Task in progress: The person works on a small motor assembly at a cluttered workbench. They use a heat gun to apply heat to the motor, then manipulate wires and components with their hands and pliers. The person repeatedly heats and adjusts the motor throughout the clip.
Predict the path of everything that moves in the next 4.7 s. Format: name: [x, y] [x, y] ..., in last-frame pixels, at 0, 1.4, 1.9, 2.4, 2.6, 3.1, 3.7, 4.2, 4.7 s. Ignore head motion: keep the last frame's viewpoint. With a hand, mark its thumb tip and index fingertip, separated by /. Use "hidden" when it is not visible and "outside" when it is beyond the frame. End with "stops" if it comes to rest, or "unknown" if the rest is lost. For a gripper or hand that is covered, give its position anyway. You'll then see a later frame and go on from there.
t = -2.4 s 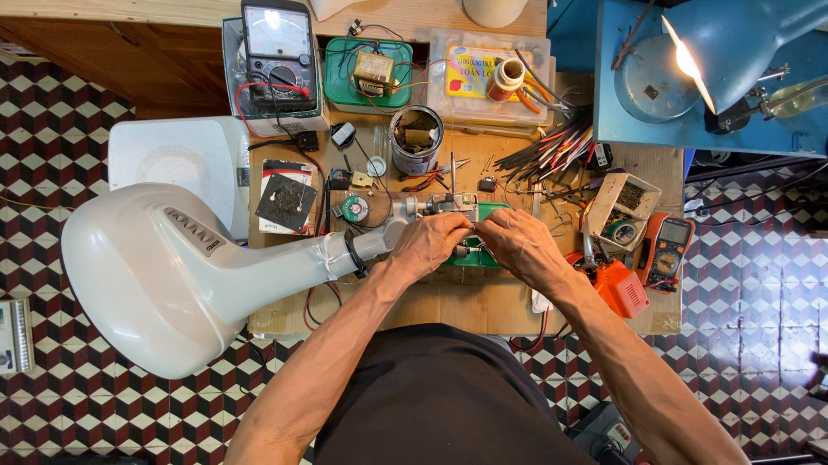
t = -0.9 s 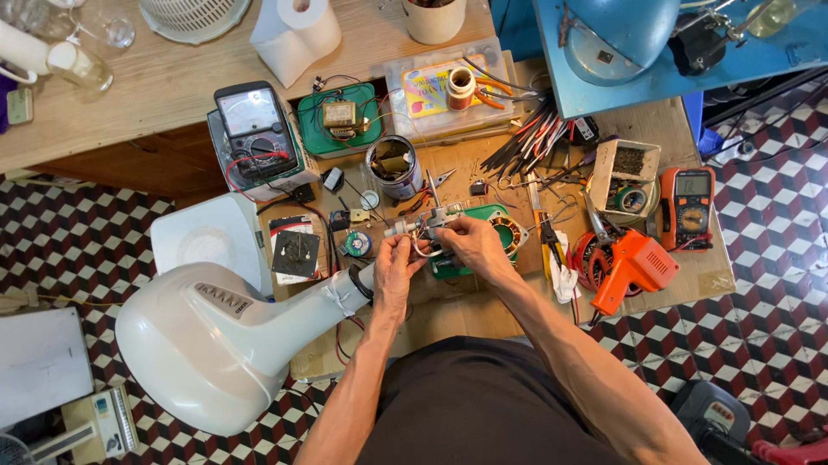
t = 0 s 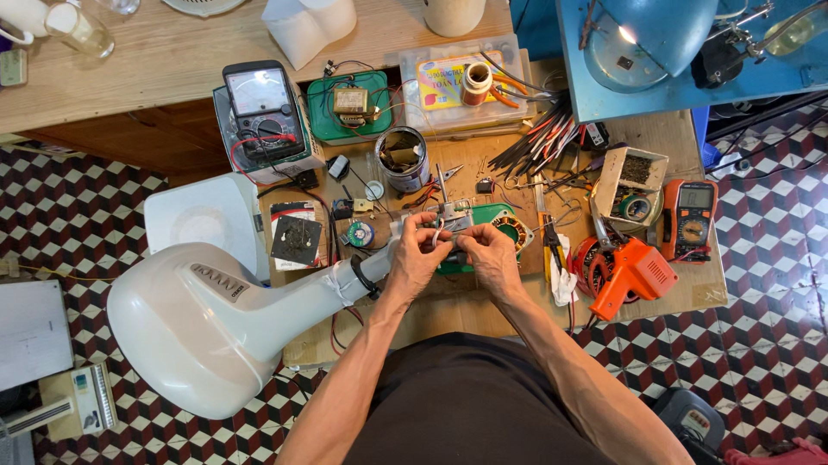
orange soldering gun: [634, 275] [634, 275] [634, 275] [634, 275] [634, 275] [634, 275] [634, 275] [635, 284] [620, 288]
left hand: [449, 245]/[433, 219] [446, 247]/[439, 212] [444, 248]/[436, 214] [443, 251]/[439, 215] [444, 251]/[440, 214] [446, 256]/[444, 219] [441, 251]/[439, 220] [479, 198]/[469, 202] [492, 187]/[483, 177]
right hand: [459, 239]/[461, 241] [461, 252]/[456, 239] [466, 245]/[466, 242] [463, 255]/[457, 246] [458, 244]/[461, 252] [459, 256]/[458, 252] [481, 240]/[478, 250] [657, 289]/[638, 294] [672, 309]/[663, 306]

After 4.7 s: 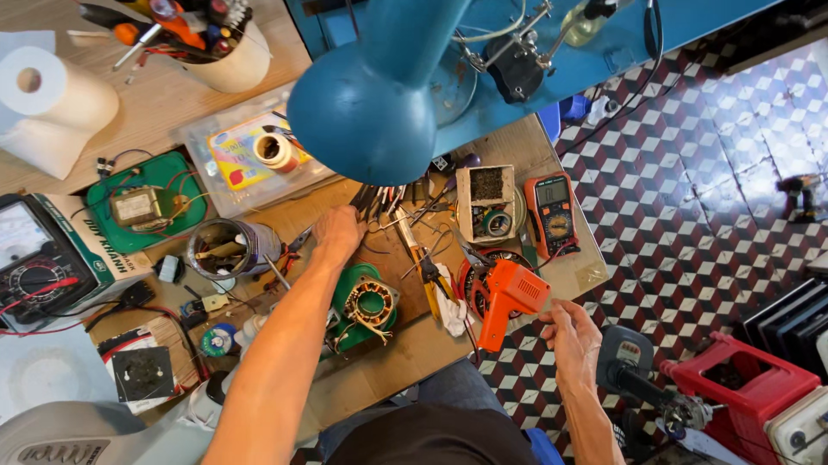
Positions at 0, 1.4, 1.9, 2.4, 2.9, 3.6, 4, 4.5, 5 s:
orange soldering gun: [510, 296] [592, 276] stops
orange digital multimeter: [552, 216] [552, 216] [565, 214] [524, 188] [512, 188] stops
red-handled scissors: [476, 264] [476, 264] [476, 264] [476, 264] [489, 288] [426, 266] [404, 260] stops
thin black sleeve tubing: hidden [381, 208] [375, 208] [382, 217] [389, 225] [363, 214] stops
left hand: [366, 227]/[356, 218] [373, 219]/[372, 211] [371, 219]/[368, 212] [373, 215]/[371, 218] [374, 225]/[375, 229] [359, 229]/[361, 220] [352, 223]/[352, 217] stops
right hand: [558, 306]/[553, 301] [558, 289]/[575, 299] [548, 252]/[585, 235] [518, 237]/[531, 213] [507, 322]/[514, 294] [419, 267]/[428, 291] [394, 268]/[413, 282] stops

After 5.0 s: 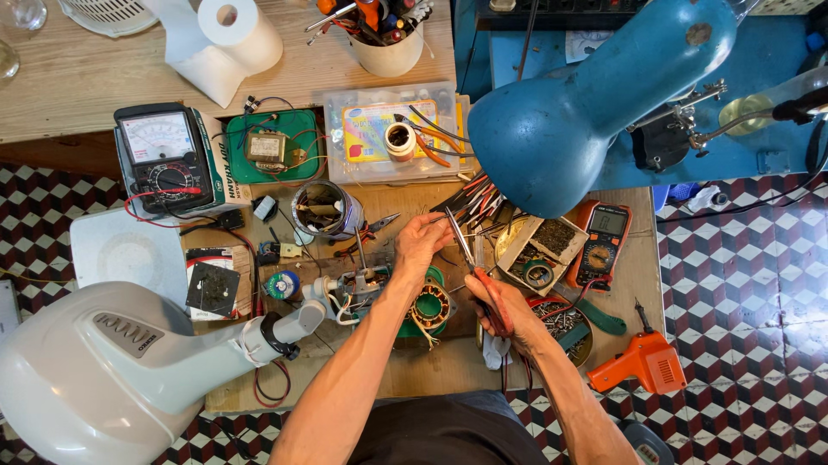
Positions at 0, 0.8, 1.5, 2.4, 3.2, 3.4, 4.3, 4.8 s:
red-handled scissors: [480, 275] [547, 324] [556, 321] stops
thin black sleeve tubing: [449, 218] [493, 313] [393, 369] [386, 305] [402, 308] [403, 309] [390, 308] [389, 304]
left hand: [443, 221]/[442, 217] [475, 313]/[490, 310] [381, 370]/[397, 377] [372, 306]/[373, 299] [368, 306]/[371, 300] [361, 303]/[366, 298] [375, 322]/[368, 308] [374, 317]/[373, 311]
right hand: [470, 279]/[472, 297] [532, 340]/[560, 339] [398, 382]/[397, 366] [403, 305]/[401, 294] [426, 302]/[426, 296] [425, 306]/[424, 299] [405, 305]/[408, 302] [409, 304]/[417, 283]

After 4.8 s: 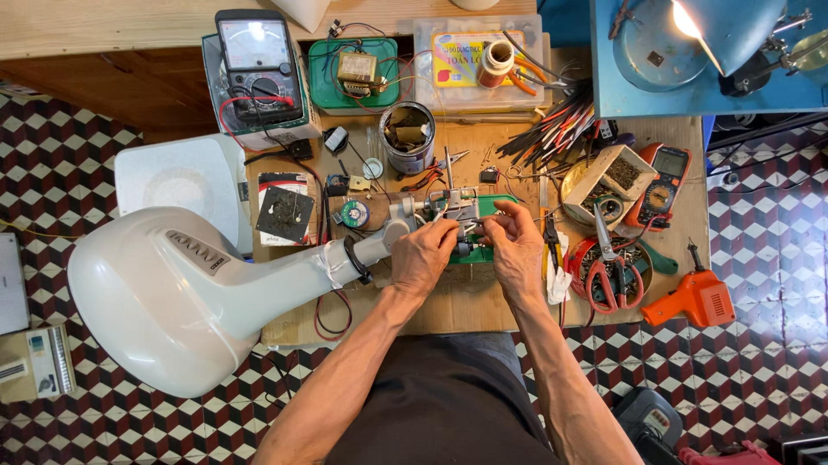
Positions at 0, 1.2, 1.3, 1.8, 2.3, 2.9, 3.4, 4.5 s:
thin black sleeve tubing: [470, 221] [462, 222] [462, 222] [452, 220] [440, 221] [453, 223] [447, 225] [444, 215]
left hand: [454, 231]/[453, 226] [453, 231]/[451, 226] [453, 231]/[451, 226] [443, 238]/[436, 218] [431, 240]/[418, 222] [450, 231]/[448, 225] [439, 236]/[433, 222] [434, 212]/[433, 208]
right hand: [490, 222]/[496, 204] [474, 220]/[479, 204] [473, 221]/[478, 203] [463, 227]/[468, 201] [453, 235]/[466, 203] [460, 228]/[464, 225] [461, 228]/[466, 227] [453, 226]/[450, 221]

